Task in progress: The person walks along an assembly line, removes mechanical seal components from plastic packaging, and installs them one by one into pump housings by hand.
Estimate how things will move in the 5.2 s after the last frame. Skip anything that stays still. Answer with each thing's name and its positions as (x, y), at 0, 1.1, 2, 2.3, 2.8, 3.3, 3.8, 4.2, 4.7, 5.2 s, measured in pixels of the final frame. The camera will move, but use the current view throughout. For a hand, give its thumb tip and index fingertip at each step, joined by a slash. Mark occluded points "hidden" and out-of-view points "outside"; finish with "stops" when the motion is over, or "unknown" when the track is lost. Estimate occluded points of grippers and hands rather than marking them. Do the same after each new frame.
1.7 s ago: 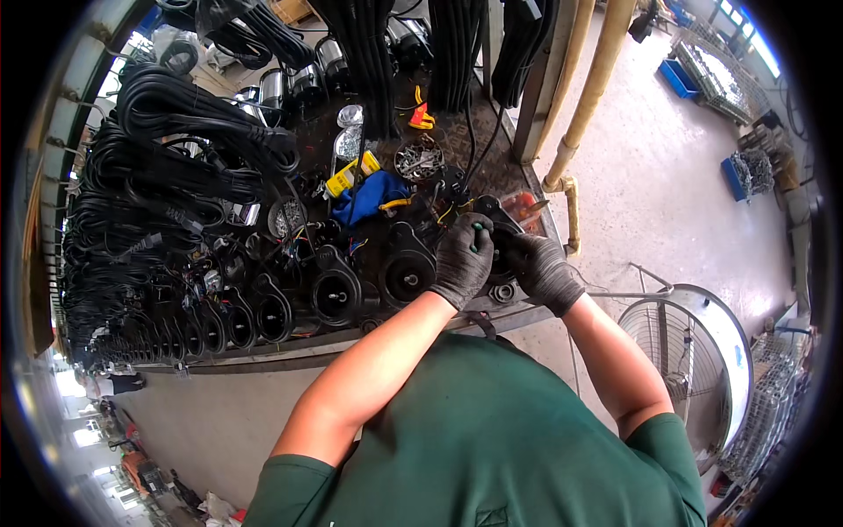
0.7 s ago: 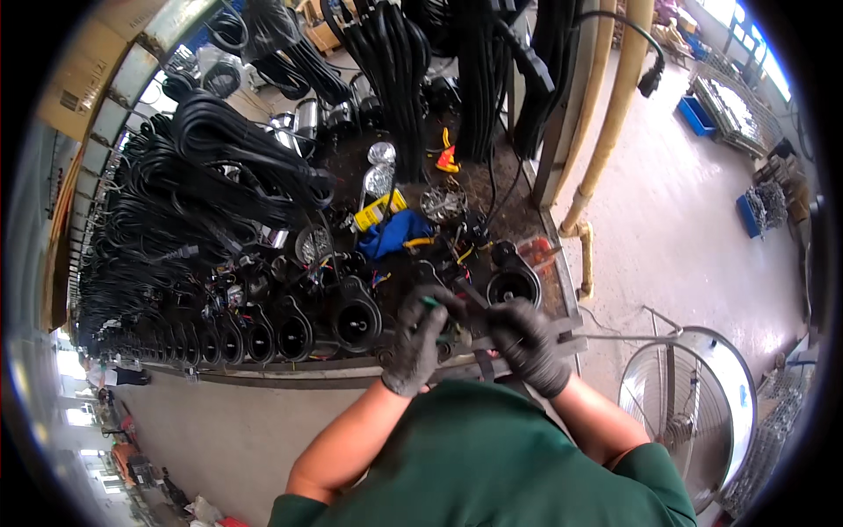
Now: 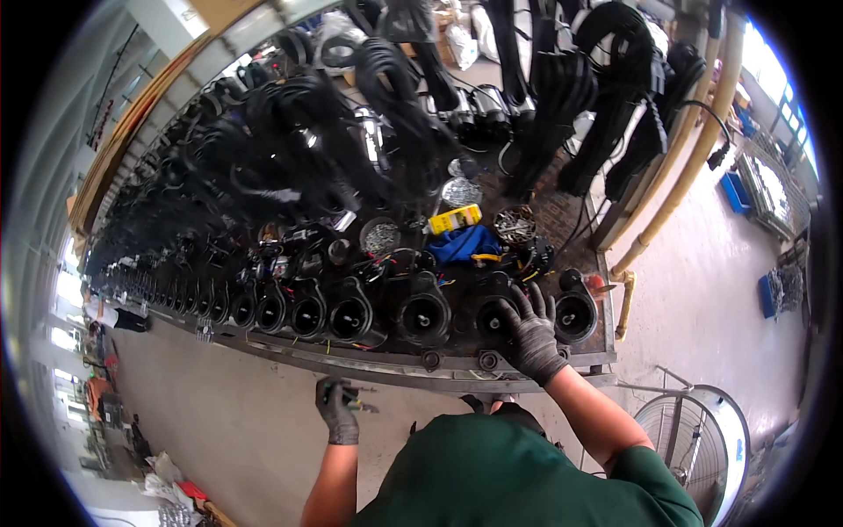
green-handled pliers: (360, 403) hidden (273, 496) hidden hidden hidden hidden hidden hidden hidden
thin metal rod tool: (364, 389) hidden (267, 484) (266, 487) (246, 475) (229, 465) (205, 449) hidden hidden hidden
left hand: (339, 386)/(337, 380) outside (260, 488)/(257, 486) (255, 486)/(252, 484) (241, 479)/(239, 477) (223, 466)/(222, 466) (199, 451)/(200, 451) (188, 432)/(189, 432) (177, 425)/(178, 426) (168, 417)/(169, 418)
right hand: (498, 341)/(500, 301) (341, 321)/(338, 287) (234, 317)/(228, 290) (218, 310)/(215, 285) (201, 299)/(202, 282) (179, 293)/(181, 283) (162, 292)/(163, 279) (153, 293)/(157, 285) (146, 287)/(149, 278) (141, 288)/(141, 276)

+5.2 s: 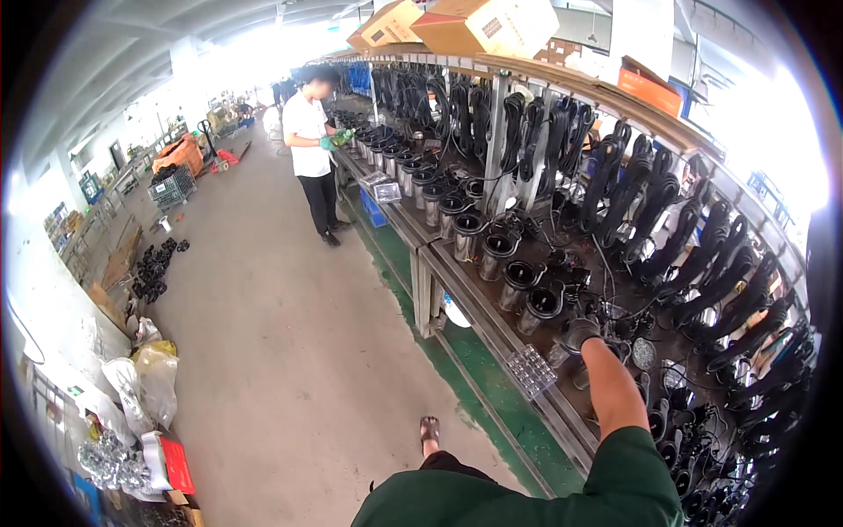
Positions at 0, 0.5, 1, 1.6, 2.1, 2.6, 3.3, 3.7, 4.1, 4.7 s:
thin metal rod tool: hidden hidden hidden (290, 359) hidden hidden hidden hidden hidden (268, 195)
left hand: (311, 513)/(310, 513) (291, 460)/(290, 462) (286, 407)/(286, 407) (274, 350)/(275, 348) (278, 330)/(278, 332) (264, 279)/(265, 280) (271, 250)/(271, 251) (269, 234)/(269, 236) (267, 223)/(267, 224) (265, 193)/(265, 193)
right hand: (557, 333)/(574, 311) (511, 279)/(522, 275) (460, 232)/(472, 218) (430, 200)/(445, 197) (409, 169)/(426, 160) (395, 159)/(412, 150) (364, 144)/(376, 139) (364, 147)/(374, 142) (359, 140)/(369, 134) (348, 129)/(357, 122)

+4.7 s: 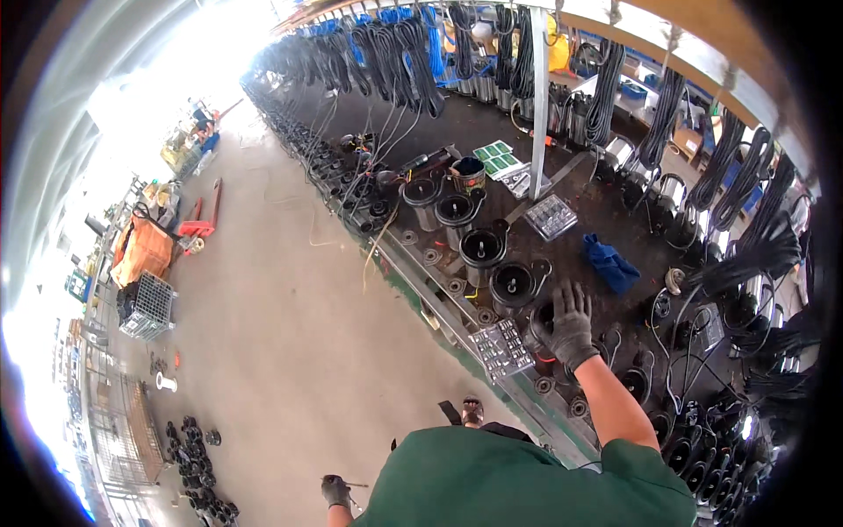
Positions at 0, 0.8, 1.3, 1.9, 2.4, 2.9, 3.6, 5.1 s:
green-handled pliers: hidden (314, 365) (332, 299) (384, 209) (474, 213) (575, 248) (568, 263) (568, 263)
thin metal rod tool: (356, 485) (327, 353) (343, 285) (386, 194) (463, 188) (532, 205) (598, 226) hidden
left hand: (345, 481)/(342, 478) (320, 341)/(321, 342) (334, 278)/(333, 275) (387, 201)/(393, 201) (445, 201)/(458, 200) (339, 299)/(340, 302) (339, 317)/(339, 316) (428, 265)/(431, 265)
right hand: (538, 323)/(560, 288) (468, 251)/(493, 221) (435, 209)/(452, 182) (374, 222)/(396, 190) (461, 232)/(478, 208) (564, 253)/(572, 263) (589, 250)/(587, 247) (792, 309)/(796, 313)

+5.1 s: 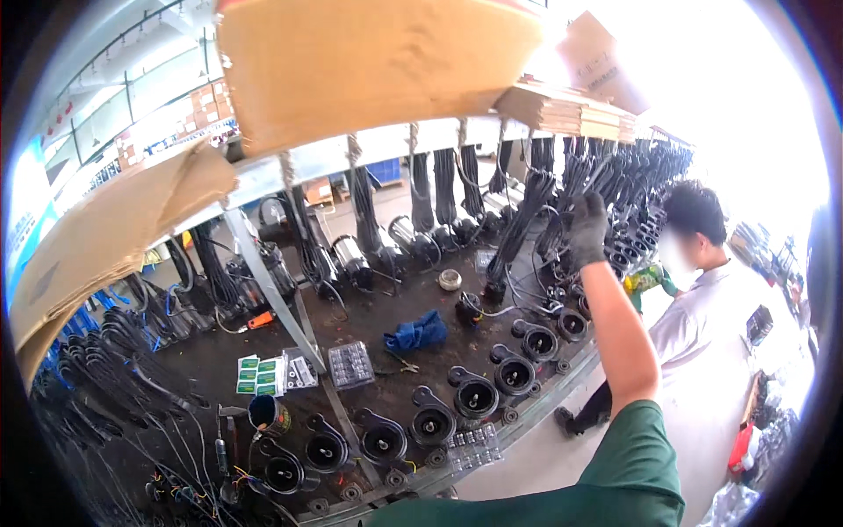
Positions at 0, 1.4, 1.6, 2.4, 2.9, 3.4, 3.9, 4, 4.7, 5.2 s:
clear plastic tray of seals: (474, 448) (474, 448) (474, 448) (474, 448) (472, 451) (474, 453) (500, 445) (506, 442) (460, 450) (435, 472)
small mechanical seal: hidden hidden hidden hidden hidden hidden hidden (474, 469) (291, 470) (292, 465)
left hand: (351, 495)/(348, 492) outside outside (455, 477)/(451, 459) (457, 477)/(455, 455) (453, 477)/(450, 467) (487, 480)/(476, 468) (493, 475)/(481, 464) (298, 475)/(295, 467) (293, 465)/(297, 462)

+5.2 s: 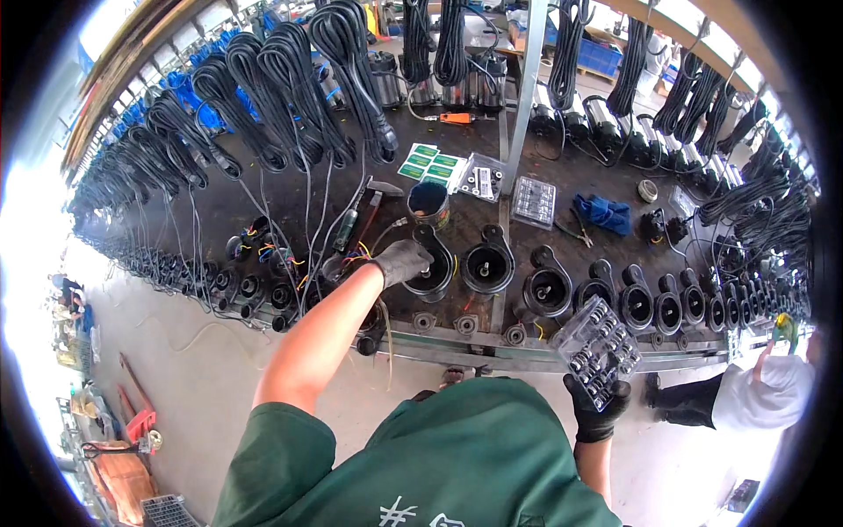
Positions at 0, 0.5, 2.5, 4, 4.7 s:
clear plastic tray of seals: (597, 350) (583, 336) (556, 342) (579, 352) (585, 355)
small mechanical seal: hidden hidden (521, 337) (496, 262) (490, 263)
left hand: (429, 267)/(433, 266) (432, 269)/(433, 267) (507, 365)/(529, 335) (485, 266)/(486, 265) (480, 266)/(483, 264)
right hand: (620, 385)/(613, 344) (612, 373)/(600, 328) (576, 376)/(553, 324) (595, 390)/(586, 343) (598, 392)/(589, 347)

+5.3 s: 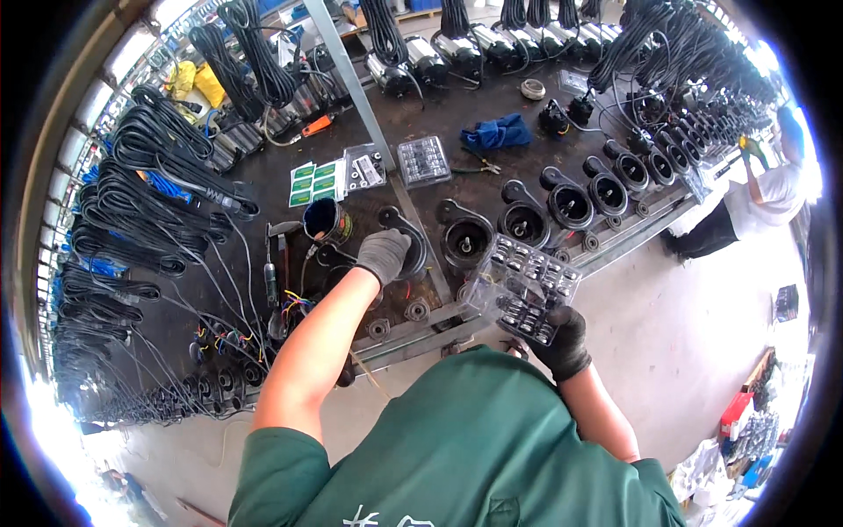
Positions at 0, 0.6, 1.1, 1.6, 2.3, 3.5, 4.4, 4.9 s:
clear plastic tray of seals: (522, 289) (525, 288) (533, 277) (577, 248) (633, 245) (619, 239) (613, 237) (606, 236)
small mechanical seal: hidden hidden (519, 303) (444, 238) stops
left hand: (395, 250)/(399, 248) (507, 333)/(522, 293) (512, 323)/(527, 291) (445, 232)/(442, 230) (448, 242)/(443, 243) (447, 248)/(443, 244) stops
right hand: (558, 316)/(524, 278) (550, 315)/(519, 285) (561, 300)/(526, 275) (612, 271)/(585, 246) (663, 261)/(631, 239) (648, 259)/(617, 236) (643, 256)/(610, 236) (637, 255)/(604, 232)

